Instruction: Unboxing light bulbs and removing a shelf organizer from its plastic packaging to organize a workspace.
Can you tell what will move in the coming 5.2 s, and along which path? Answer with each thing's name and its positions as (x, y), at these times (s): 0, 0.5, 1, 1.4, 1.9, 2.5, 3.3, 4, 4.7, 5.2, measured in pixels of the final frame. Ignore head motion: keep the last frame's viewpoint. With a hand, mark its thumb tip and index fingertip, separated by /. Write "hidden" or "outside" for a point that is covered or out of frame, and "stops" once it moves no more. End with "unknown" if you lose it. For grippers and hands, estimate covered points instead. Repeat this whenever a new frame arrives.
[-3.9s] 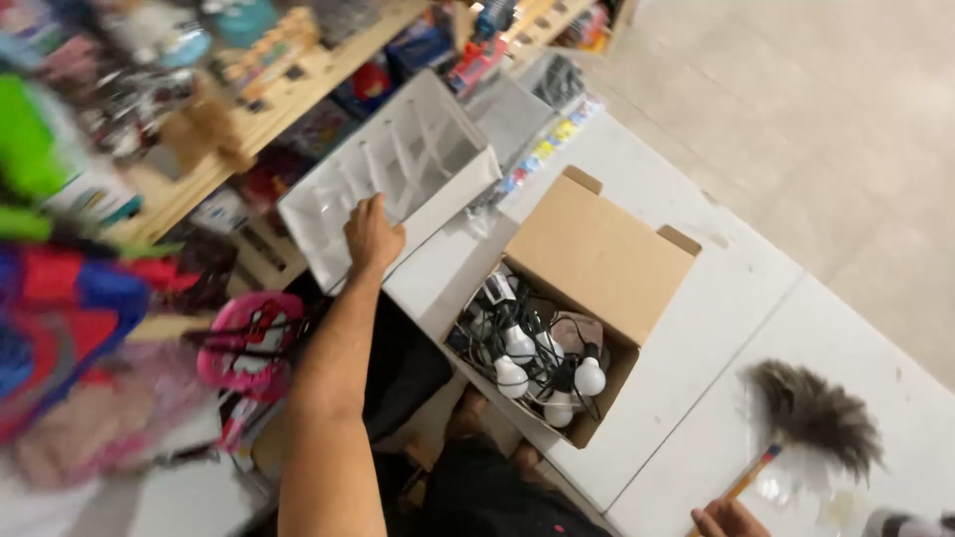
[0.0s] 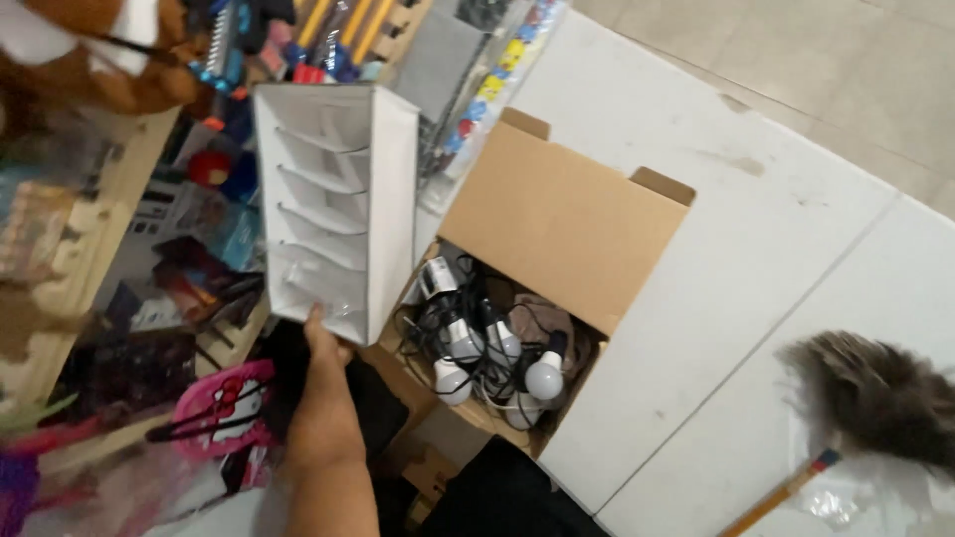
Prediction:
white fabric divided organizer: (334, 209) (276, 332) (487, 240) (560, 278) stops
white folding table: (746, 313) (746, 313) (746, 313) (746, 313) (721, 338) (716, 333) (720, 331) (720, 330) (715, 336) (716, 339)
left hand: (316, 310)/(331, 295) (204, 446)/(214, 435) (330, 301)/(338, 283) (418, 367)/(401, 331) (542, 428)/(527, 422) (543, 427)/(502, 409) (540, 423)/(504, 408) (540, 421)/(500, 406) (540, 432)/(516, 420) (545, 453)/(527, 443)

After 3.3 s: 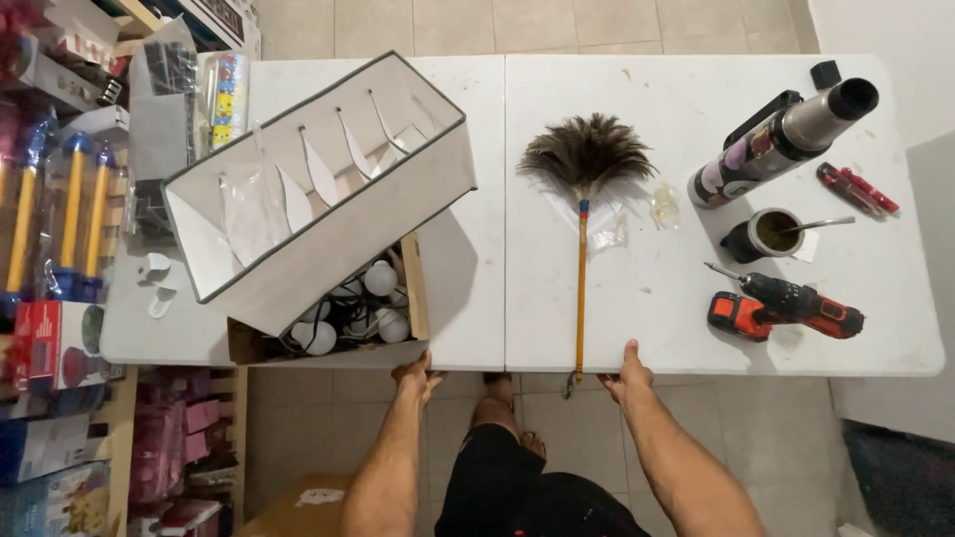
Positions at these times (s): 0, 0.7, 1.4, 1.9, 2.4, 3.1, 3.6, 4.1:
white folding table: (510, 215) (510, 214) (509, 219) (509, 218) (509, 210) (511, 213) (492, 203) (492, 203)
left hand: (428, 348)/(402, 369) (430, 351)/(400, 373) (429, 352)/(414, 366) (432, 350)/(424, 365) (429, 349)/(420, 361) (429, 351)/(406, 368) (448, 378)/(439, 370) (135, 342)/(118, 332)
right hand: (633, 339)/(631, 363) (634, 340)/(631, 365) (632, 339)/(631, 365) (631, 339)/(629, 365) (629, 338)/(626, 361) (628, 338)/(627, 364) (634, 349)/(626, 370) (612, 370)/(622, 383)

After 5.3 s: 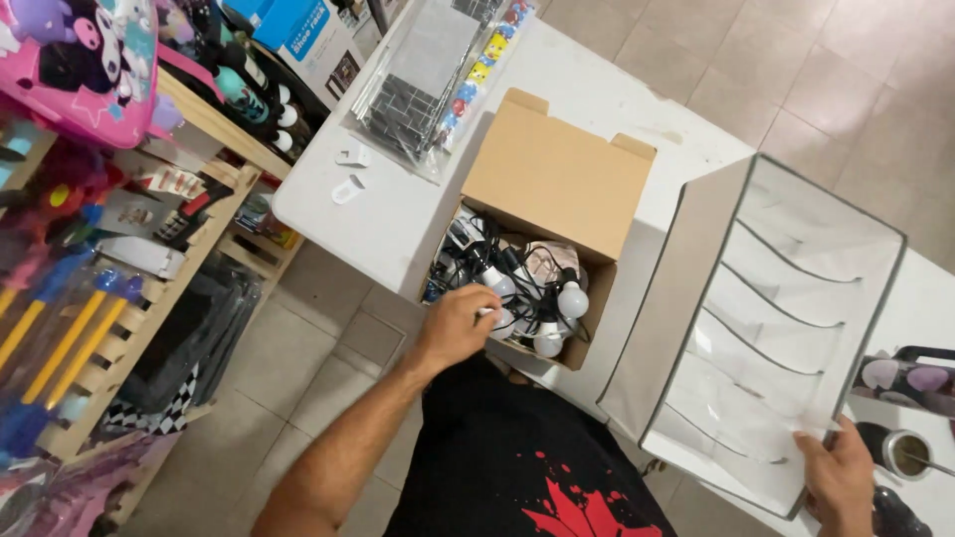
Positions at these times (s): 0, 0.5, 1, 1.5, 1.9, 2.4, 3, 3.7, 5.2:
white fabric divided organizer: (761, 331) (717, 282) stops
cardboard shoebox with logo: (537, 231) (537, 231) (537, 231) (537, 231) (537, 231) (537, 231) (537, 231) (540, 223) (506, 272)
left hand: (496, 310)/(501, 308) (454, 289)/(491, 254) (458, 276)/(484, 245) (474, 294)/(491, 260) (492, 282)/(521, 237) (526, 291)/(538, 250) (447, 183)/(450, 162) (467, 187)/(452, 172) (427, 290)/(453, 266)
right hand: (799, 431)/(809, 415) (671, 354)/(675, 339) (528, 301)/(538, 271) (524, 330)/(535, 301) (530, 320)/(551, 280) (577, 314)/(606, 286) (607, 325)/(617, 313) (597, 312)/(606, 308) (558, 357)/(559, 335)

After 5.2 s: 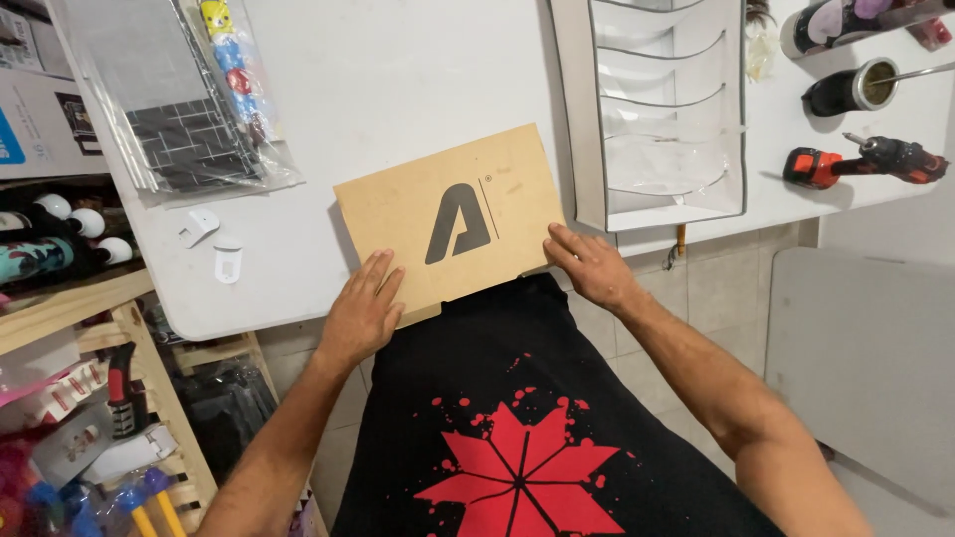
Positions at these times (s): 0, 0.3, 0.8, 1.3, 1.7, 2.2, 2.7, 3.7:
cardboard shoebox with logo: (451, 221) (449, 218) (449, 221) (452, 218) (462, 226) (441, 233) (419, 478) outside
left hand: (402, 308)/(404, 268) (402, 317)/(407, 268) (412, 316)/(412, 264) (471, 277)/(495, 251) (385, 269)/(343, 259) (422, 308)/(394, 310) (453, 526)/(421, 508) outside
right hand: (556, 261)/(544, 243) (551, 256)/(543, 241) (542, 263)/(548, 257) (532, 263)/(544, 256) (543, 185)/(540, 188) unknown

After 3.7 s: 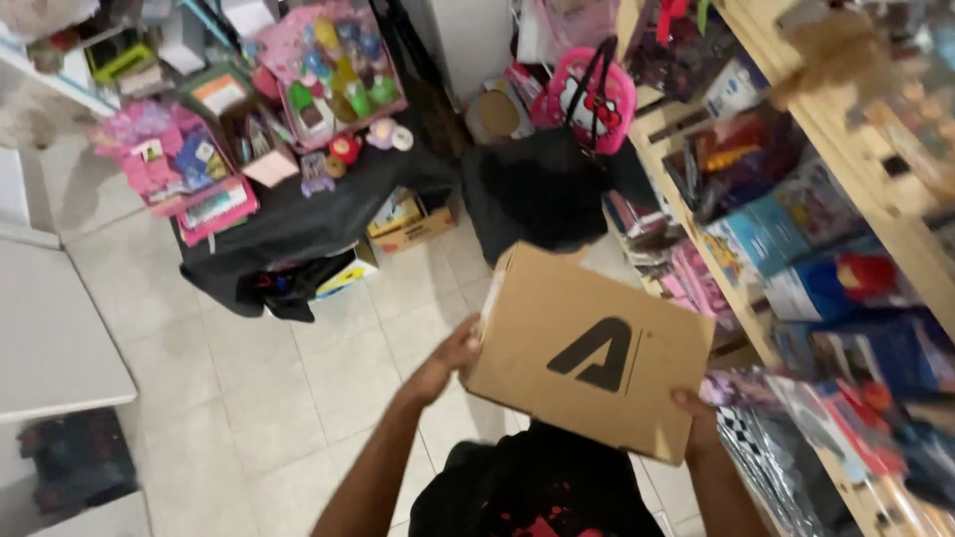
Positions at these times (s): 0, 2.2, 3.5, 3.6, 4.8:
cardboard shoebox with logo: (588, 354) (481, 112) stops
stool with black cushion: (534, 197) (534, 197) (528, 238) (525, 224) outside
left hand: (474, 337)/(483, 307) (379, 243)/(389, 241) (456, 158)/(461, 148) (486, 138)/(493, 120) (517, 498)/(521, 486)
right hand: (672, 393)/(667, 392) (450, 132)/(455, 130) (480, 238)/(481, 241) (494, 246)/(496, 255) outside

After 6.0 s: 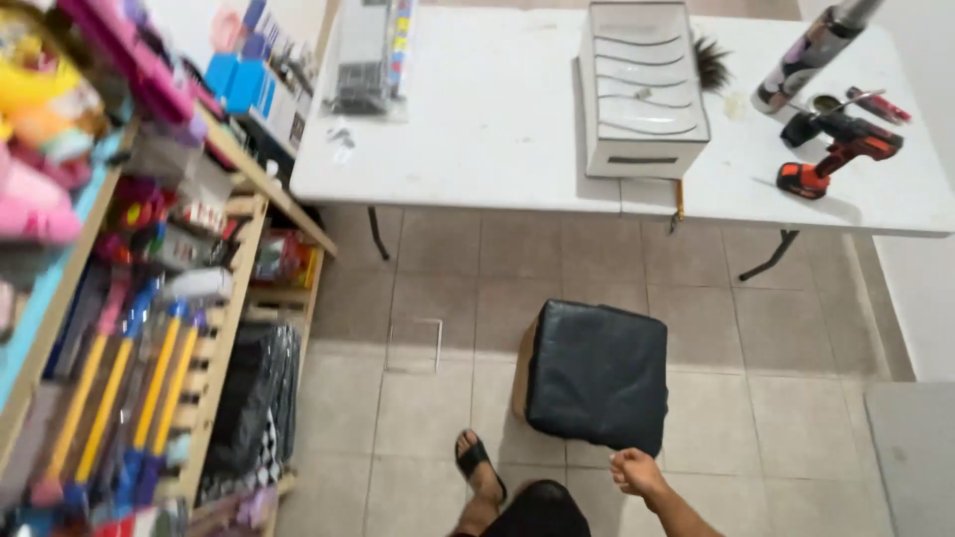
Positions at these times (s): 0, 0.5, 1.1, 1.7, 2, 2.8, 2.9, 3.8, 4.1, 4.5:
white fabric divided organizer: (642, 90) (642, 90) (642, 90) (642, 90) (642, 90) (637, 89) (641, 90) outside (594, 50) (589, 83)
clear plastic bag: (645, 107) (645, 107) (645, 107) (647, 58) outside outside outside stops
right hand: (611, 452)/(613, 459) (571, 381)/(575, 384) (601, 140)/(604, 143) (666, 75)/(670, 58) outside (662, 111)/(647, 160) (644, 131)/(646, 154) (785, 32)/(791, 33) (733, 36)/(733, 39) (715, 85)/(702, 86)

